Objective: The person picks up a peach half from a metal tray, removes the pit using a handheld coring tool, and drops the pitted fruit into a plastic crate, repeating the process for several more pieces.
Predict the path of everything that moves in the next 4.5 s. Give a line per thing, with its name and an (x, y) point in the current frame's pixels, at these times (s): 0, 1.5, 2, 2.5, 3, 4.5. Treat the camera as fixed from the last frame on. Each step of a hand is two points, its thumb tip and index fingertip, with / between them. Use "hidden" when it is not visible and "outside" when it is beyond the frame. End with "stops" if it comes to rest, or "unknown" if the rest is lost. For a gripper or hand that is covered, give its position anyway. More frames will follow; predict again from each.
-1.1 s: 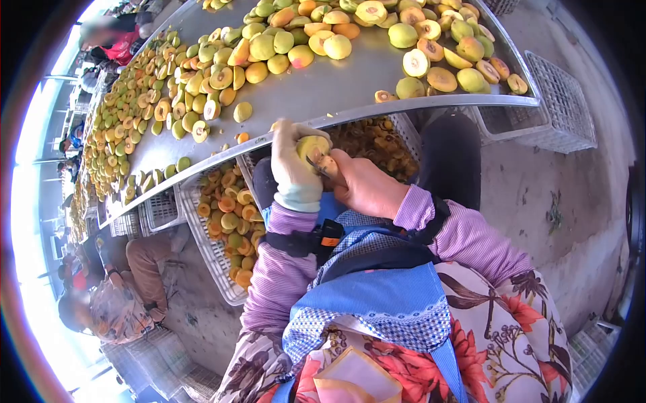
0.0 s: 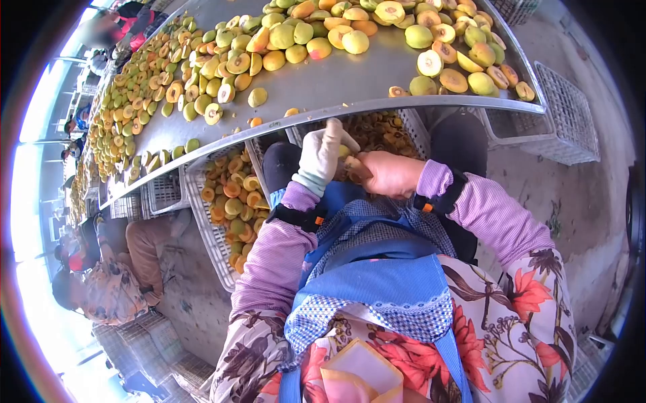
handheld coring tool: (351, 163) (362, 176) (372, 157) (512, 46) (455, 39) (356, 157)
left hand: (329, 118)/(355, 151) (228, 174)/(227, 176) (367, 141)/(365, 148) (340, 143)/(338, 145) (351, 155)/(351, 155) (310, 135)/(337, 124)
right hand: (367, 190)/(364, 188) (380, 188)/(381, 176) (387, 166)/(388, 158) (500, 53)/(506, 52) (443, 51)/(444, 48) (354, 180)/(358, 167)

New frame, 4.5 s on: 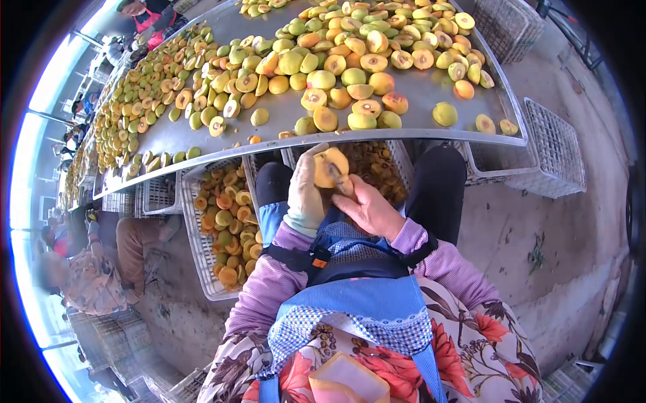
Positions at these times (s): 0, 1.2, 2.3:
handheld coring tool: (340, 178) (350, 160) (345, 184)
left hand: (302, 155)/(326, 148) (310, 133)/(337, 134) (336, 143)/(343, 151)
right hand: (336, 199)/(342, 188) (346, 181)/(359, 165) (346, 202)/(341, 188)

